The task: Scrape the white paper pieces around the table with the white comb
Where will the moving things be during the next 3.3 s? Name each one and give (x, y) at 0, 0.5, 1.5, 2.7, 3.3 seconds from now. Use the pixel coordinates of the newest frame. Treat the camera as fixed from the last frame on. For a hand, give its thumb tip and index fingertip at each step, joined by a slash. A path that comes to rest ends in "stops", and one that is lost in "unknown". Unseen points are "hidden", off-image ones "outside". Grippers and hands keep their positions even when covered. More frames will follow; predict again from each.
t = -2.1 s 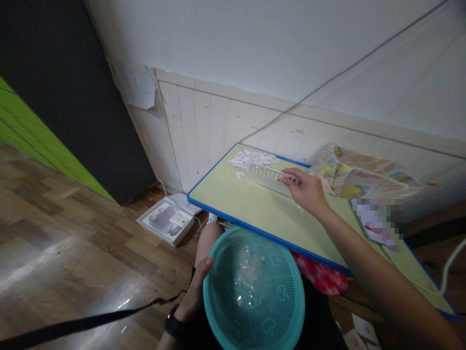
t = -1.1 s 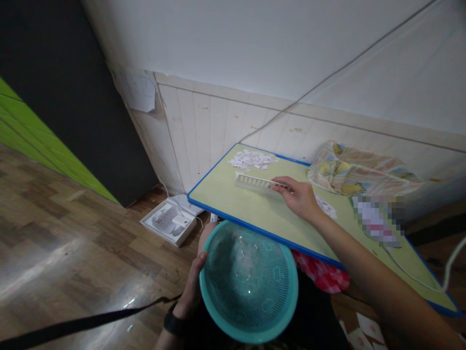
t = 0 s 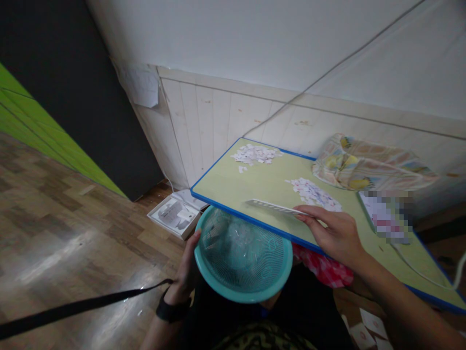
white plastic comb: (278, 210) (280, 210) (277, 202) (270, 208) (266, 212)
left hand: (203, 226)/(214, 229) (202, 226)/(210, 226) (197, 226)/(207, 222) stops
right hand: (301, 216)/(292, 213) (302, 218)/(295, 215) (297, 207)/(291, 204) (290, 209)/(284, 206) (291, 216)/(282, 213)

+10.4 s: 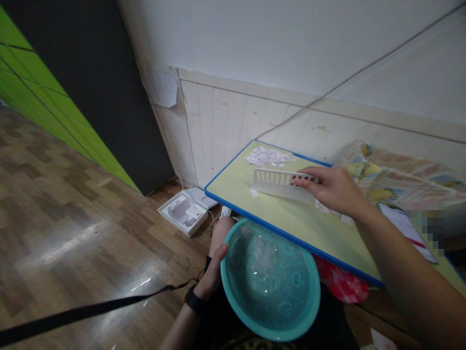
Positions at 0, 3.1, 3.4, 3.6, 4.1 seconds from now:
white plastic comb: (284, 184) (317, 198) (333, 206) (342, 215) (347, 217)
small bunch of white paper scraps: (254, 193) (277, 196) (291, 199) (294, 203) (301, 209)
right hand: (295, 180)/(290, 180) (336, 197)/(325, 193) (351, 206)/(340, 201) (363, 215)/(352, 207) (374, 220)/(364, 211)

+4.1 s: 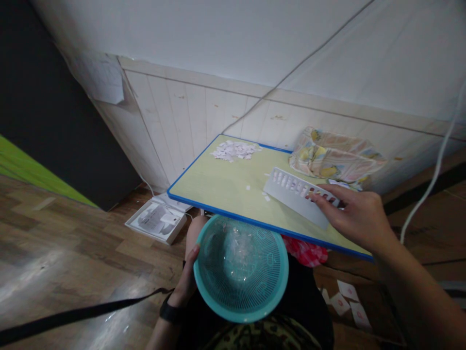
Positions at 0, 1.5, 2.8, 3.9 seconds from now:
white plastic comb: (300, 196) (315, 199) hidden (250, 156)
right hand: (318, 195)/(312, 189) (334, 198)/(325, 193) unknown

